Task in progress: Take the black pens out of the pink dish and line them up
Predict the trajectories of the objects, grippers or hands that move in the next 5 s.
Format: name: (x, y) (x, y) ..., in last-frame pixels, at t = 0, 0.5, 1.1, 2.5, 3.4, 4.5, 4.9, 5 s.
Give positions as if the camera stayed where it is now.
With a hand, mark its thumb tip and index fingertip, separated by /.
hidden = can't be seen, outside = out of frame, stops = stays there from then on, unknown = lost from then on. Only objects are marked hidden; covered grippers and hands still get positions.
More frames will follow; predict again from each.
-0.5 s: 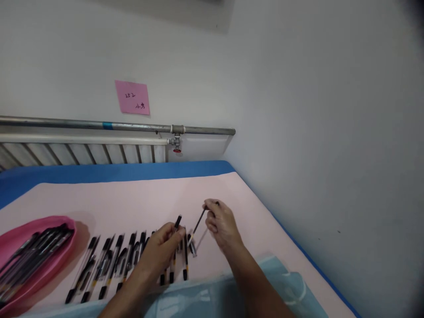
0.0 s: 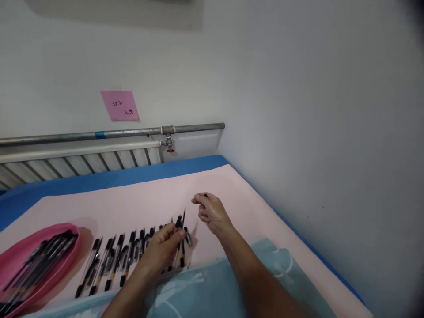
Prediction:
black and clear pen barrel: (176, 230) (183, 229) (196, 232) (188, 240) stops
thin black ink refill: (183, 223) (193, 215) (202, 229) (192, 231) (191, 234) (193, 240) stops
clear pen cap with black clip: (205, 196) (201, 200) (201, 207) (195, 206) (192, 211) (196, 210) (197, 222) (198, 222)
left hand: (187, 227)/(176, 237) (192, 216)/(193, 222) (197, 216)/(193, 226) (162, 230)/(166, 233) (162, 230)/(165, 235) stops
right hand: (194, 196)/(196, 198) (196, 203)/(194, 206) (200, 211)/(198, 208) (192, 209)/(190, 210) (188, 213)/(186, 215) (193, 213)/(191, 215) (198, 226)/(196, 230) (198, 226)/(196, 231)

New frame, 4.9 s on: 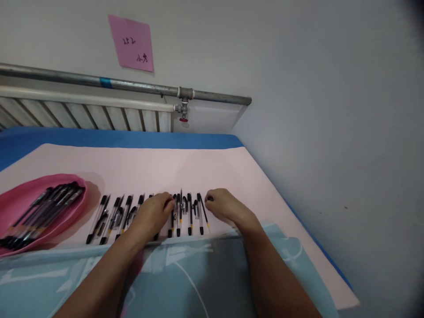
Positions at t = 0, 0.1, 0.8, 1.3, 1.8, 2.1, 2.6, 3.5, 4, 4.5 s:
clear pen cap with black clip: (210, 198) (211, 198) (209, 208) (208, 213) stops
black and clear pen barrel: hidden hidden hidden hidden hidden hidden (47, 190) (214, 203) (195, 196) (196, 198)
clear pen cap with black clip: hidden hidden hidden hidden hidden hidden (55, 179) (232, 180) hidden hidden
left hand: (172, 201)/(174, 205) (173, 201)/(174, 206) (171, 200)/(172, 204) (170, 199)/(171, 203) (149, 189)/(152, 191) (66, 189)/(67, 193) (52, 190)/(54, 193) (221, 202)/(218, 203) (203, 193)/(200, 194) (202, 192)/(197, 205)
right hand: (210, 202)/(207, 206) (210, 202)/(207, 207) (213, 201)/(207, 202) (209, 210)/(206, 208) (212, 200)/(209, 200) (211, 197)/(209, 199) (212, 195)/(210, 198) (238, 168)/(228, 173) (201, 181)/(202, 188) (200, 181)/(201, 185)

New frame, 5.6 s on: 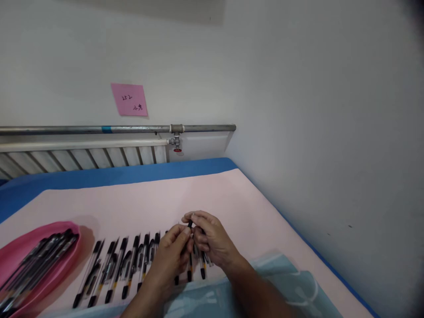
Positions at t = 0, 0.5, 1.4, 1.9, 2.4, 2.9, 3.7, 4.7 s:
black and clear pen barrel: (187, 234) (188, 234) (190, 236) (189, 236) (195, 251) (214, 256) (209, 246) (210, 246)
thin black ink refill: hidden hidden (197, 222) (195, 222) (225, 206) (222, 240) (212, 243) (211, 250)
clear pen cap with black clip: hidden hidden (214, 219) (209, 216) (220, 214) (228, 212) (214, 216) (217, 236)
left hand: (192, 226)/(189, 239) (192, 226)/(190, 236) (195, 230)/(192, 241) (195, 229)/(191, 239) (203, 245)/(199, 258) (217, 232)/(214, 239) (205, 232)/(201, 236) (203, 235)/(206, 232)
right hand: (190, 217)/(189, 220) (192, 215)/(191, 220) (207, 205)/(207, 208) (196, 218)/(199, 216) (235, 194)/(238, 196) (222, 218)/(223, 218) (212, 221)/(210, 220) (217, 239)/(216, 240)

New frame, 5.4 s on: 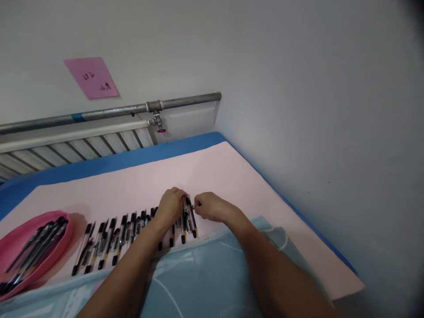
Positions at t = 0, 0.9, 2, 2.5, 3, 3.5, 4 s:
clear pen cap with black clip: (197, 204) hidden (201, 220) stops
left hand: (180, 196)/(188, 196) (152, 201)/(157, 198) unknown
right hand: (199, 209)/(196, 212) (199, 206)/(197, 211) (200, 209)/(197, 209) (198, 204)/(193, 206) (198, 204)/(191, 209) (188, 181)/(182, 190) (187, 184)/(182, 190)

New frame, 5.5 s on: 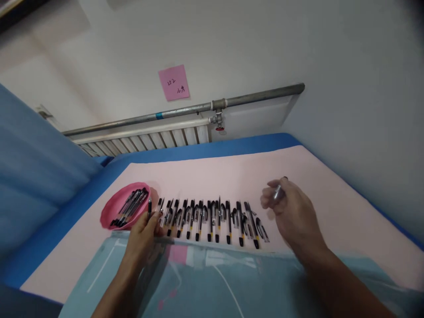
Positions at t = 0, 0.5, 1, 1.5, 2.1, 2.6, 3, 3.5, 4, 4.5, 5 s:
black and clear pen barrel: (149, 216) (168, 214) (193, 221) (226, 223) (244, 203) (239, 202) (243, 206) (243, 205) (246, 206) (243, 205) (241, 206)
clear pen cap with black clip: (280, 189) (275, 190) (274, 191) (276, 191) (287, 188) (272, 194) (261, 198) (264, 196) (268, 195) (268, 196) (264, 196)
left hand: (161, 210)/(163, 215) (181, 213)/(181, 220) (205, 216)/(205, 223) (239, 219)/(237, 228) (244, 191)/(251, 193) (244, 200)/(245, 204) (250, 204)/(248, 208) (248, 202)/(248, 216) (248, 203)/(247, 216) (246, 202)/(246, 215) (246, 198)/(245, 212)
right hand: (283, 177)/(273, 184) (275, 181)/(267, 187) (275, 182)/(265, 188) (279, 181)/(267, 188) (286, 179)/(278, 180) (255, 186)/(255, 192) (244, 192)/(247, 198) (248, 189)/(246, 193) (250, 189)/(246, 192) (248, 189)/(246, 192) (245, 188)/(247, 193)

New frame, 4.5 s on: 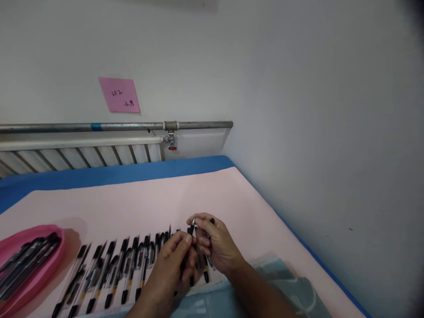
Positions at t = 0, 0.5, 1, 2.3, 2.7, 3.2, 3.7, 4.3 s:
black and clear pen barrel: (189, 238) (187, 241) (190, 241) (191, 243) (192, 251) (211, 249) stops
thin black ink refill: hidden hidden hidden (195, 230) (206, 224) (229, 218) (230, 235) (216, 248)
clear pen cap with black clip: (211, 223) (208, 223) (210, 224) (214, 222) (234, 208) (252, 201) (239, 205) (214, 216)
left hand: (193, 234)/(193, 248) (192, 230)/(191, 246) (193, 234)/(193, 248) (192, 237)/(192, 250) (199, 243)/(194, 257) (214, 230)/(210, 242) (213, 226)/(207, 227) (191, 241)/(187, 244)
right hand: (194, 218)/(193, 221) (191, 217)/(194, 221) (194, 218)/(196, 221) (195, 221)/(200, 223) (217, 202)/(223, 206) (239, 198)/(244, 201) (232, 208)/(234, 209) (213, 220)/(211, 218)

